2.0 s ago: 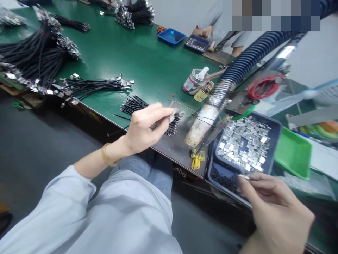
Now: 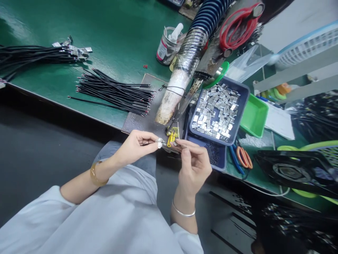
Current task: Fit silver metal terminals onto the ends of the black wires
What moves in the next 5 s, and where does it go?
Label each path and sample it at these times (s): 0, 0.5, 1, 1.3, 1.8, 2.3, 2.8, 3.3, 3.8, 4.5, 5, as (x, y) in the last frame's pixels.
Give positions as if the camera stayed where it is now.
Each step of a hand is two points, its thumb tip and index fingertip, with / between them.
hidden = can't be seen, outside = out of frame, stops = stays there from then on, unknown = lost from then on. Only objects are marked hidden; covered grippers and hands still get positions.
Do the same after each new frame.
black wire: (148, 143) (146, 142) (149, 145) (148, 143) (149, 139) (153, 133) (153, 133) (152, 134) (154, 131) (152, 135) (153, 133)
silver metal terminal: (173, 144) (175, 143) (172, 143) (165, 144) (167, 139) (169, 132) (170, 132) (167, 135) (168, 132) (167, 136) (167, 133)
left hand: (164, 149)/(163, 148) (160, 145)/(158, 146) (161, 148)/(162, 150) (161, 146)/(160, 147) (164, 143)/(162, 146) (166, 134)/(163, 139) (165, 135)/(167, 138) (163, 135)/(166, 140) (164, 133)/(168, 137) (163, 136)/(163, 141) (162, 133)/(166, 137)
right hand: (180, 147)/(178, 148) (173, 147)/(174, 148) (171, 149)/(171, 148) (167, 150)/(167, 150) (170, 146)/(170, 148) (167, 139)/(166, 143) (166, 141)/(165, 147) (169, 138)/(169, 142) (170, 137)/(169, 142) (169, 140)/(170, 144) (168, 137)/(168, 141)

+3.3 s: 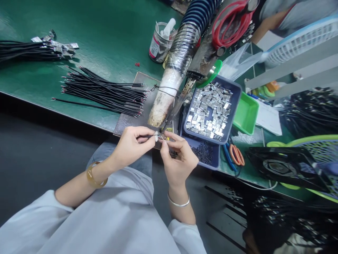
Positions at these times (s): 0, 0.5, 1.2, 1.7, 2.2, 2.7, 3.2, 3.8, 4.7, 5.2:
black wire: (145, 137) (147, 134) (145, 138) (146, 136) (146, 141) (142, 153) (146, 148) (150, 151) (147, 152) (147, 142)
silver metal terminal: (161, 138) (161, 135) (160, 139) (161, 136) (162, 142) (164, 156) (166, 154) (167, 148) (167, 151) (161, 142)
left hand: (156, 138)/(160, 142) (157, 136)/(162, 140) (156, 139)/(157, 144) (155, 136)/(160, 140) (157, 142)/(159, 147) (159, 158)/(156, 161) (163, 156)/(159, 158) (157, 150)/(153, 160) (159, 152)/(162, 157) (155, 141)/(160, 146)
right hand: (163, 141)/(163, 145) (163, 140)/(163, 145) (163, 142)/(164, 147) (161, 139)/(162, 145) (171, 147)/(171, 147) (187, 151)/(180, 155) (191, 144)/(191, 148) (172, 147)/(166, 151) (174, 153)/(173, 147) (165, 147)/(164, 150)

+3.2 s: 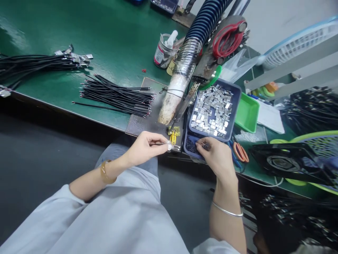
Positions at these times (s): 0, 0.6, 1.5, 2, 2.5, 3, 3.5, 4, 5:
black wire: (157, 144) (161, 146) (158, 147) (157, 138) (159, 135) (162, 149) (161, 171) (165, 166) (148, 137)
silver metal terminal: (176, 148) (176, 143) (177, 146) (171, 139) (172, 133) (172, 146) hidden hidden hidden
left hand: (174, 150)/(170, 152) (167, 145)/(164, 154) (169, 147)/(172, 152) (165, 138)/(169, 142) (165, 132)/(170, 136) (167, 144)/(168, 152) (161, 199)/(155, 205) (170, 153)/(172, 156) (165, 140)/(158, 140)
right hand: (197, 141)/(197, 145) (181, 142)/(175, 147) (183, 147)/(182, 142) (175, 143)/(174, 145) (174, 137)/(174, 141) (182, 143)/(183, 147) (160, 162)/(164, 170) (168, 160)/(172, 170) (217, 113)/(213, 114)

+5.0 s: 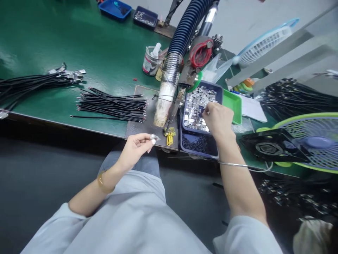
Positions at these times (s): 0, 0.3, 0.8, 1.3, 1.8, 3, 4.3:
black wire: (146, 140) (148, 142) (157, 146) (156, 145) (157, 146) (155, 138) (155, 136)
silver metal terminal: (205, 110) (213, 109) (172, 143) (173, 142) (170, 144) (169, 135) (167, 134)
left hand: (162, 142)/(156, 143) (165, 143)/(158, 143) (168, 147)/(166, 151) (170, 145)/(165, 147) (171, 148)/(165, 151) (168, 138)/(166, 141) (165, 136)/(167, 139)
right hand: (205, 112)/(202, 113) (215, 109)/(213, 115) (175, 145)/(175, 148) (175, 147)/(175, 147) (175, 146)/(176, 148) (169, 142)/(169, 147) (169, 138)/(169, 141)

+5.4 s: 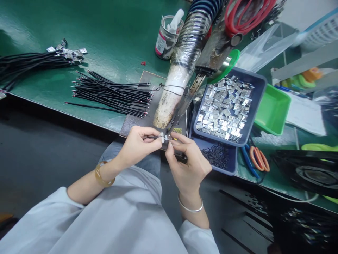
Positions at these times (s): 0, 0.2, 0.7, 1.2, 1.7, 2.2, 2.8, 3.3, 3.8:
black wire: (153, 137) (153, 137) (153, 138) (156, 150) (150, 152) (146, 147) (151, 140) stops
silver metal terminal: (167, 138) (168, 138) (168, 138) (170, 148) (171, 149) (167, 148) (168, 140) (169, 136) (168, 139)
left hand: (164, 141)/(167, 144) (167, 141)/(167, 143) (165, 140)/(166, 143) (164, 151)/(168, 155) (167, 156)/(160, 158) (166, 152)/(160, 151) (164, 142)/(164, 146) (164, 138)/(165, 142) (164, 141)/(164, 145)
right hand: (170, 143)/(169, 151) (169, 142)/(168, 149) (168, 142)/(168, 147) (176, 142)/(178, 148) (172, 155)/(171, 153) (205, 161)/(210, 158) (168, 147)/(168, 151) (168, 143)/(169, 146) (169, 147)/(169, 152)

